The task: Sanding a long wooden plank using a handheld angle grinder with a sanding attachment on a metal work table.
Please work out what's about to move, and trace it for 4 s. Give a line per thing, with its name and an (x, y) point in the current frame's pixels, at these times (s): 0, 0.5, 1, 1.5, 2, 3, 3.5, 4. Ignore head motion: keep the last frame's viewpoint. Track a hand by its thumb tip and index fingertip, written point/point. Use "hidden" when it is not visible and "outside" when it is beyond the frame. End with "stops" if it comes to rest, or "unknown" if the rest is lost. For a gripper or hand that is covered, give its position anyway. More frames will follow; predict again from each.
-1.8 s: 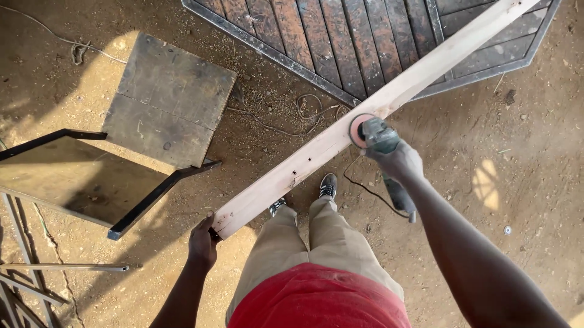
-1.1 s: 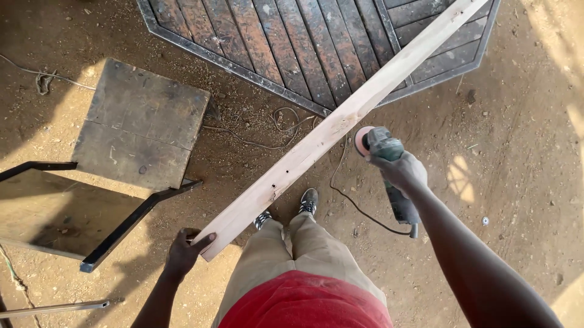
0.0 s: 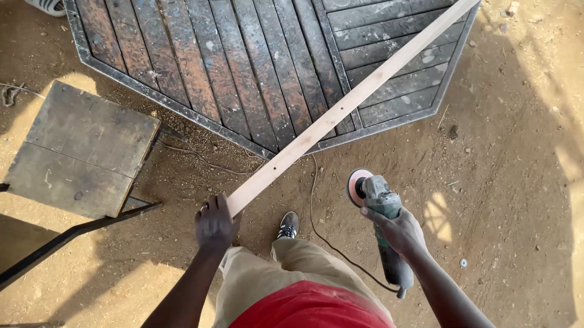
long pale wooden plank: (370, 85) (379, 68) (359, 79) (356, 82) (349, 89) (375, 68) (387, 63) (384, 74)
corded angle grinder with sanding disc: (387, 221) (367, 179) (277, 195) (297, 176) (306, 166) (349, 137) (327, 145) (341, 151)
left hand: (243, 214)/(221, 200) (221, 174)/(236, 183) (199, 174)/(237, 186) (202, 172)/(239, 186) (199, 166)/(239, 185) (207, 165)/(239, 187) (218, 170)/(233, 188) (226, 186)/(224, 200)
right hand: (357, 211)/(380, 220) (337, 176)/(358, 179) (266, 211)/(284, 190) (281, 186)/(306, 174) (289, 178)/(314, 166) (336, 141)/(356, 135) (315, 156)/(333, 143) (332, 163)/(347, 152)

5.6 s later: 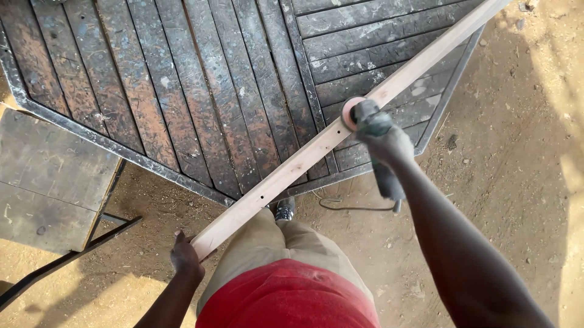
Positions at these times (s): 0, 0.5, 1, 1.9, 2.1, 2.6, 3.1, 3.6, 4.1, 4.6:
long pale wooden plank: (381, 96) (372, 101) (386, 90) (381, 94) (380, 95) (378, 97) (368, 104) (380, 92) (377, 95) (391, 85)
corded angle grinder with sanding disc: (379, 141) (328, 174) (359, 157) (447, 95) (449, 91) (459, 73) (432, 95) (416, 109) (504, 43) (547, 4)
left hand: (197, 259)/(185, 241) (193, 240)/(191, 243) (239, 197)/(214, 202) (312, 163)/(293, 150) (313, 165)/(294, 149) (313, 169)/(292, 150) (315, 167)/(292, 152) (313, 164)/(294, 153) (340, 147)/(308, 138) (385, 109)/(368, 93)
right hand: (348, 140)/(372, 141) (309, 188)/(332, 176) (348, 165)/(368, 157) (424, 98)/(438, 95) (426, 93)/(440, 92) (430, 78)/(445, 81) (410, 102)/(425, 101) (408, 118)/(428, 110) (486, 43)/(495, 49) (525, 5)/(536, 12)

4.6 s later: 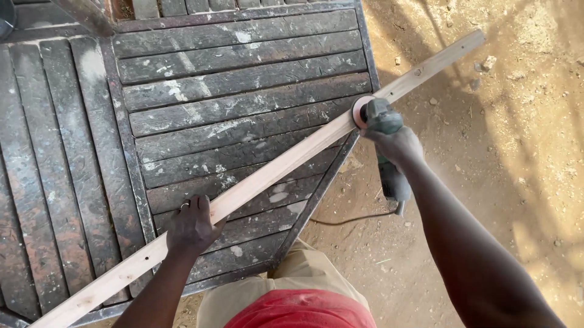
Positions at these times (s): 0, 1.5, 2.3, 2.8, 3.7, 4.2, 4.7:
long pale wooden plank: (239, 194) (238, 201) (235, 194) (229, 197) (222, 204) (215, 216) (187, 230)
corded angle grinder with sanding disc: (386, 139) (400, 140) (326, 181) (289, 235) (143, 321) (164, 315) outside
left hand: (227, 222)/(204, 206) (222, 224)/(201, 204) (223, 218)/(199, 204) (81, 317)/(40, 301) outside outside outside
right hand: (359, 139)/(382, 142) (372, 132)/(392, 135) (302, 186)/(331, 180) (253, 231)/(281, 225) outside/(159, 319) (124, 314)/(167, 307) outside

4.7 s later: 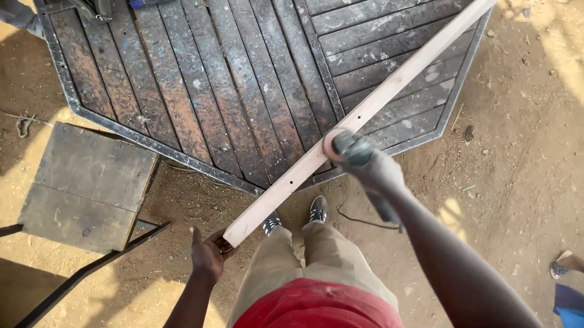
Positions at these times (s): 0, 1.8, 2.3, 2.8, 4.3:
corded angle grinder with sanding disc: (361, 166) (364, 175) (342, 174) (317, 206) (357, 160)
right hand: (338, 171)/(359, 169) (340, 176)/(364, 171) (314, 179)/(342, 172) (303, 222)/(323, 206) (336, 172)/(358, 165)

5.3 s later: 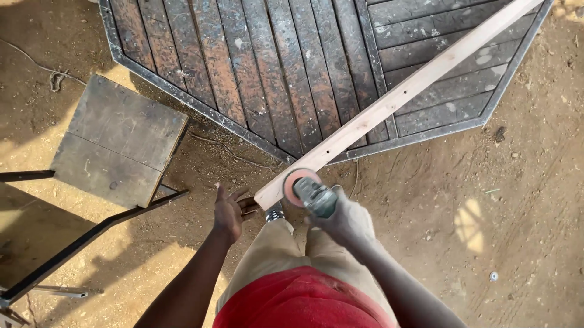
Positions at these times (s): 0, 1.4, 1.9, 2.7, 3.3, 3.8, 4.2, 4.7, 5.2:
long pale wooden plank: (424, 77) (418, 81) (408, 88) (444, 61) (436, 68) (403, 93) (374, 125) (375, 127) (377, 121)
corded angle grinder with sanding disc: (325, 203) (326, 203) (299, 217) (410, 142) (520, 77) (574, 70) outside (458, 100) (576, 18)
left hand: (217, 183)/(248, 187) (214, 175)/(251, 185) (216, 175)/(250, 185) (252, 181)/(258, 188) (403, 108)/(385, 83) (382, 128)/(365, 106) (322, 185)/(308, 170) (366, 152)/(344, 139) (361, 156)/(338, 145)
right hand: (314, 216)/(335, 204) (312, 217)/(329, 196) (292, 235)/(315, 217) (402, 154)/(414, 139) (497, 64)/(501, 73) (549, 65)/(550, 76) (563, 37)/(570, 51) (457, 111)/(467, 98) (546, 22)/(559, 27)

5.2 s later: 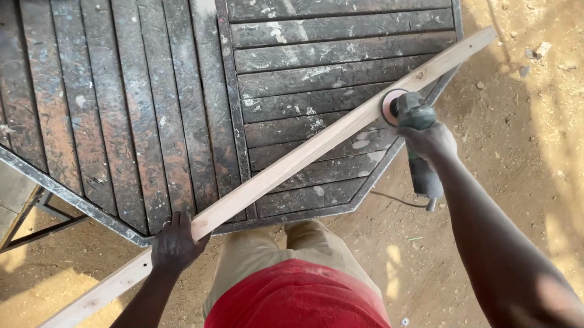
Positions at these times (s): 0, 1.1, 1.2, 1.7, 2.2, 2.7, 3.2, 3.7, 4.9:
long pale wooden plank: (242, 196) (241, 198) (245, 195) (242, 199) (242, 192) (302, 157) (303, 155) (302, 154) (308, 154)
corded angle grinder with sanding disc: (419, 137) (309, 186) (337, 166) (324, 183) (471, 91) (512, 87) (467, 91) (508, 62) (507, 72)
left hand: (211, 237)/(187, 222) (207, 236)/(182, 216) (208, 235)/(184, 222) (209, 234)/(186, 224) (205, 236)/(180, 227) (361, 137)/(341, 116) (358, 134)/(343, 117) stops
right hand: (390, 136)/(409, 138) (313, 198)/(328, 182) (332, 179)/(346, 167) (321, 196)/(338, 180) (445, 92)/(458, 96) (489, 86)/(498, 90) (455, 100)/(469, 95) (485, 63)/(500, 65) (486, 74)/(499, 75)

